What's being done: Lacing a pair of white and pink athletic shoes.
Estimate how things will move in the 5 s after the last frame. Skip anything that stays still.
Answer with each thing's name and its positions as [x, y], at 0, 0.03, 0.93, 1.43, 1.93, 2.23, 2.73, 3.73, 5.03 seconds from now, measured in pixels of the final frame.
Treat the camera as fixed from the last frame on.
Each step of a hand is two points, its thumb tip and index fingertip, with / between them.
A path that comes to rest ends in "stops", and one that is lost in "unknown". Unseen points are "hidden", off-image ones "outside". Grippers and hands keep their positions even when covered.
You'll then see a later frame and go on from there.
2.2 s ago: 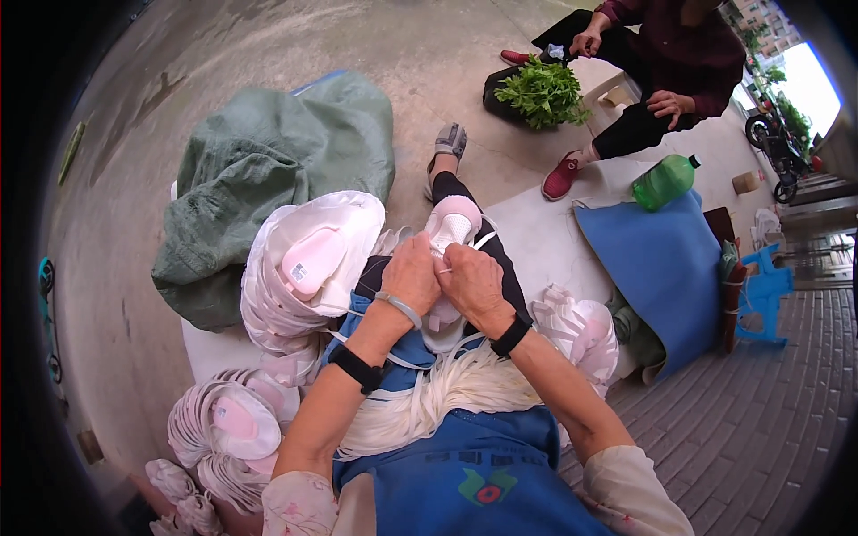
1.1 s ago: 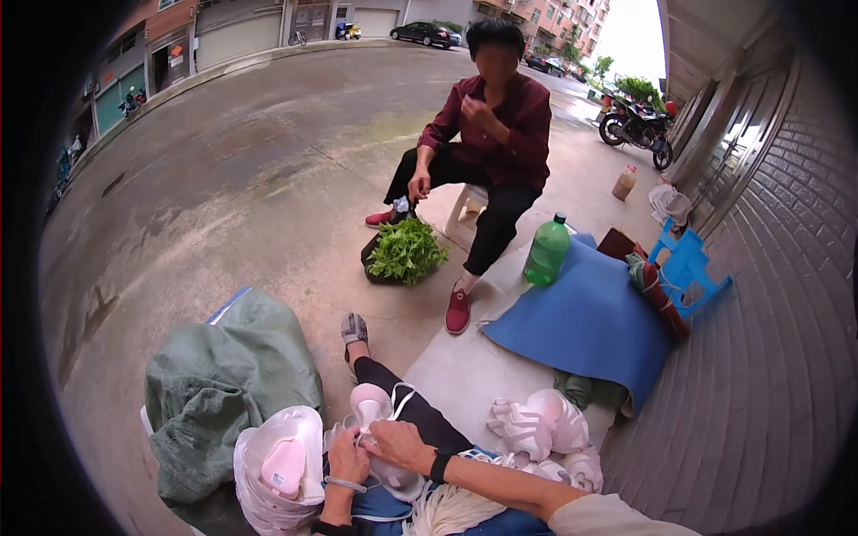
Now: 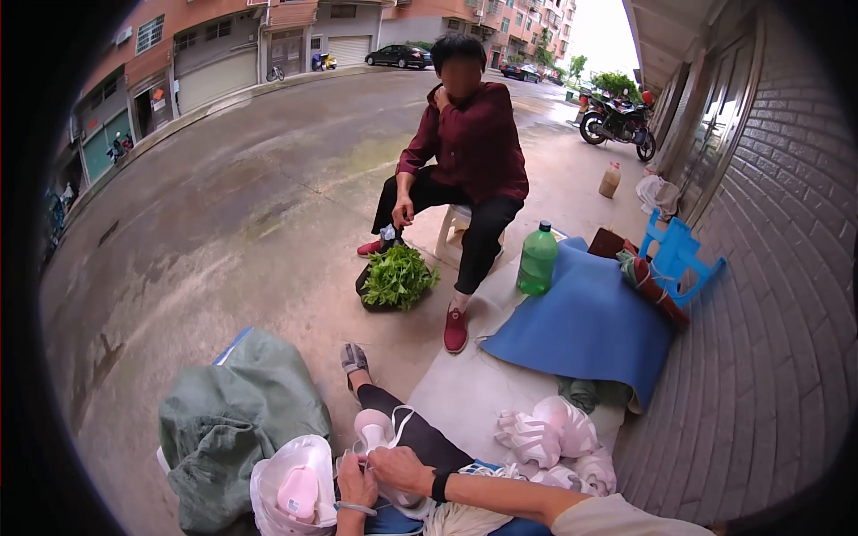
white flat shoelace: [378, 452] [378, 453] [377, 452] [497, 439] [397, 459] [387, 456] [393, 464] [396, 476] [393, 465]
left hand: [368, 465]/[362, 461] [368, 465]/[363, 461] [378, 430]/[361, 425] [372, 427]/[359, 424] [368, 457]/[365, 453] [369, 455]/[362, 451] [366, 461]/[359, 464] [374, 455]/[371, 470] [391, 481]/[393, 491]
right hand: [372, 465]/[380, 460] [371, 465]/[380, 460] [387, 447]/[396, 459] [636, 356]/[645, 369] [420, 462]/[421, 454] [397, 468]/[395, 458] [418, 490]/[414, 485] [422, 495]/[424, 493] [398, 452]/[396, 447]

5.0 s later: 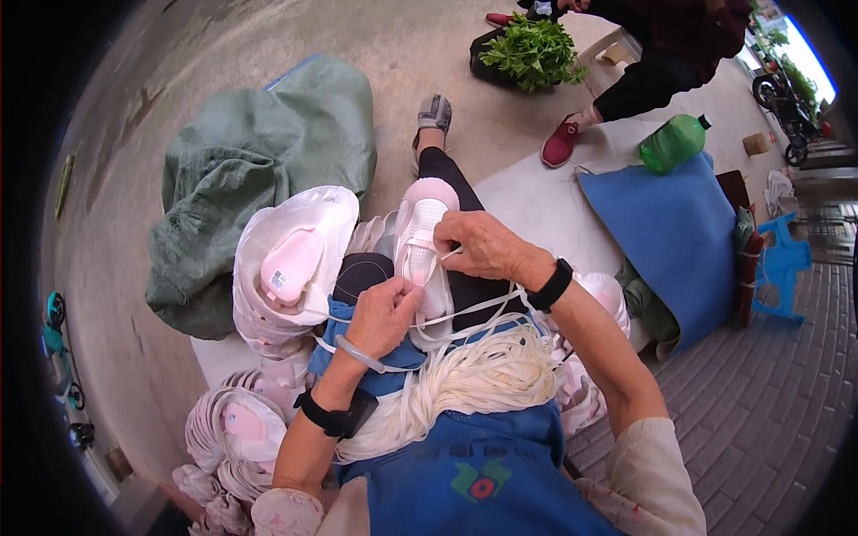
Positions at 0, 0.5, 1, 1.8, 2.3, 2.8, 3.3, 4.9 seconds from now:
white and pink athletic shoe: [425, 261] [415, 268] [425, 261] [421, 253] [412, 254] [400, 246] [400, 258] [415, 255]
white flat shoelace: [432, 268] [419, 277] [412, 274] [425, 269] [422, 269] [412, 261] [412, 273] [424, 277]
left hand: [419, 289]/[414, 300] [404, 303]/[396, 315] [386, 299]/[377, 319] [426, 308]/[398, 307] [399, 302]/[382, 305] [416, 310]/[403, 312] [418, 317]/[402, 313] [431, 322]/[408, 330]
right hand: [447, 254]/[448, 246] [430, 264]/[433, 251] [440, 260]/[451, 249] [452, 276]/[458, 266] [450, 272]/[453, 264] [434, 274]/[438, 267] [435, 283]/[437, 271] [453, 295]/[459, 290]

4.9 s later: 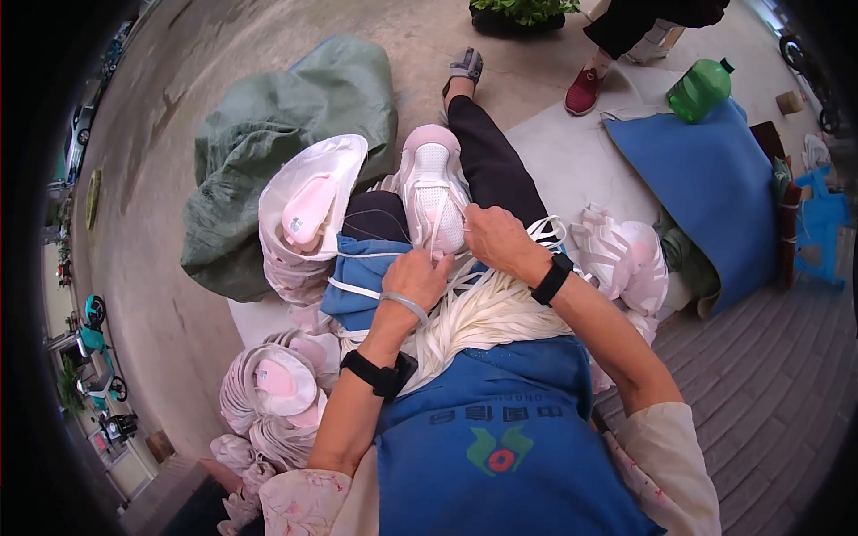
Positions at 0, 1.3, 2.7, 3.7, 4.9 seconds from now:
white flat shoelace: [440, 214] [568, 251] [420, 229] [424, 189] [429, 195]
left hand: [448, 259]/[427, 270] [448, 202]/[474, 208] [414, 250]/[412, 231] [224, 275]/[230, 284] [412, 208]/[394, 205]

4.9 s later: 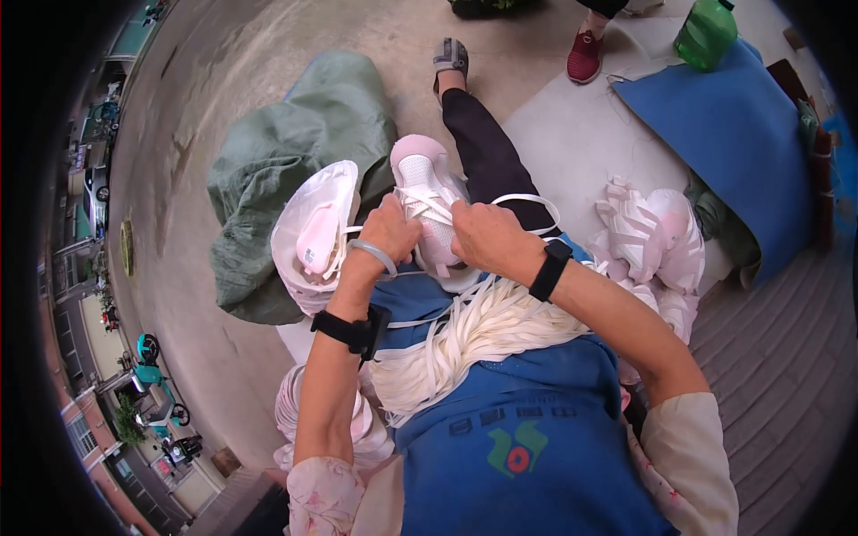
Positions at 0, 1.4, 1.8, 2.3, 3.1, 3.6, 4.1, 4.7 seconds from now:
left hand: [414, 223]/[398, 221] [395, 217]/[392, 230] [398, 218]/[393, 227] [392, 200]/[386, 206] [376, 236]/[378, 219] [403, 239]/[401, 244] [398, 224]/[397, 223] [401, 211]/[408, 212]
right hand: [459, 238]/[466, 225] [464, 213]/[464, 203] [461, 227]/[468, 213] [472, 205]/[472, 199] [525, 254]/[513, 236] [494, 243]/[492, 240] [478, 226]/[478, 222] [471, 201]/[475, 199]

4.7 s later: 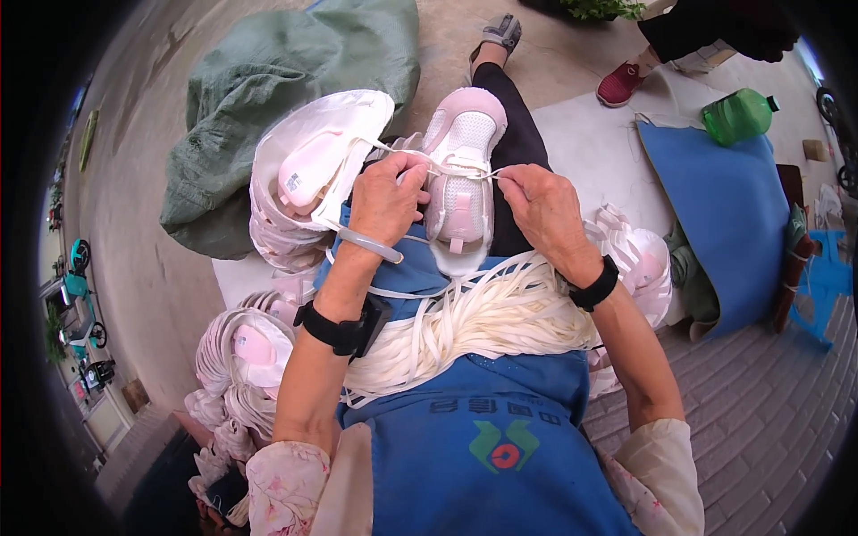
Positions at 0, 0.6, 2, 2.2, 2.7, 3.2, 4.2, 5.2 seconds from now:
white and pink athletic shoe: [463, 182] [461, 181] [461, 181] [452, 183] [461, 180] [468, 171] [471, 165] [467, 182]
white flat shoelace: [459, 172] [460, 175] [461, 169] [451, 173] [461, 172] [469, 160] [495, 165] [467, 193]
left hand: [424, 168]/[427, 171] [422, 169]/[419, 171] [431, 189]/[430, 168] [429, 199]/[427, 178] [441, 195]/[432, 164] [454, 190]/[440, 158] [458, 192]/[440, 162] [440, 185]/[437, 163]
right hand: [505, 184]/[507, 182] [502, 188]/[505, 194] [486, 199]/[489, 178] [481, 200]/[485, 183] [488, 197]/[492, 185] [501, 187]/[502, 170] [444, 211]/[442, 199] [491, 249]/[500, 246]

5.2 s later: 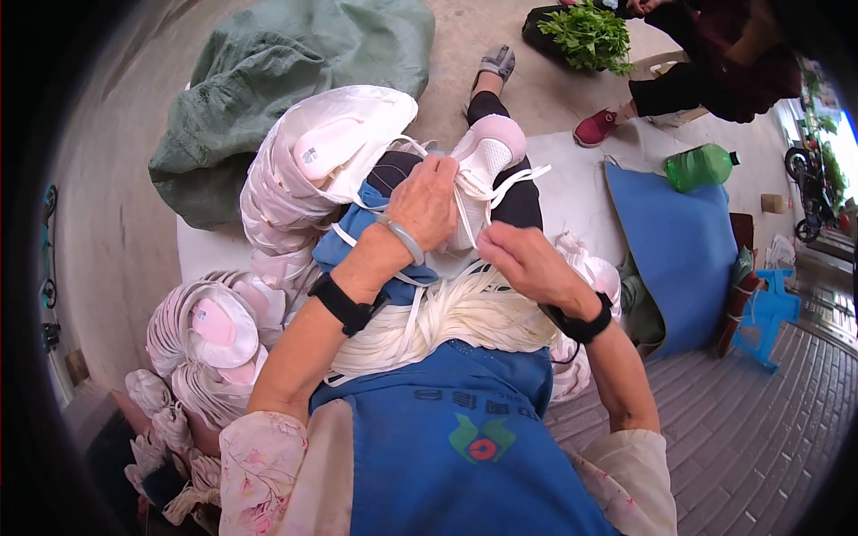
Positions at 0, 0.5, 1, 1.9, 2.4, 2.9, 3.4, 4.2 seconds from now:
white and pink athletic shoe: [472, 188] [466, 194] [454, 192] [461, 186] [459, 189] [461, 182] [462, 179] [454, 175]
white flat shoelace: [472, 196] [455, 172] [516, 233] [469, 185] [465, 188] [471, 201] [467, 191] [457, 185]
left hand: [446, 185]/[447, 166] [500, 149]/[482, 145] [472, 133]/[457, 130] [482, 135]/[444, 113] [484, 141]/[461, 153] [483, 127]/[471, 142] [449, 213]/[446, 225] [431, 213]/[447, 238]
right hand: [487, 247]/[494, 245] [469, 165]/[460, 169] [633, 307]/[633, 328] [480, 203]/[494, 194] [474, 224]/[482, 225] [479, 229]/[494, 224] [478, 223]/[493, 221] [472, 223]/[481, 222]

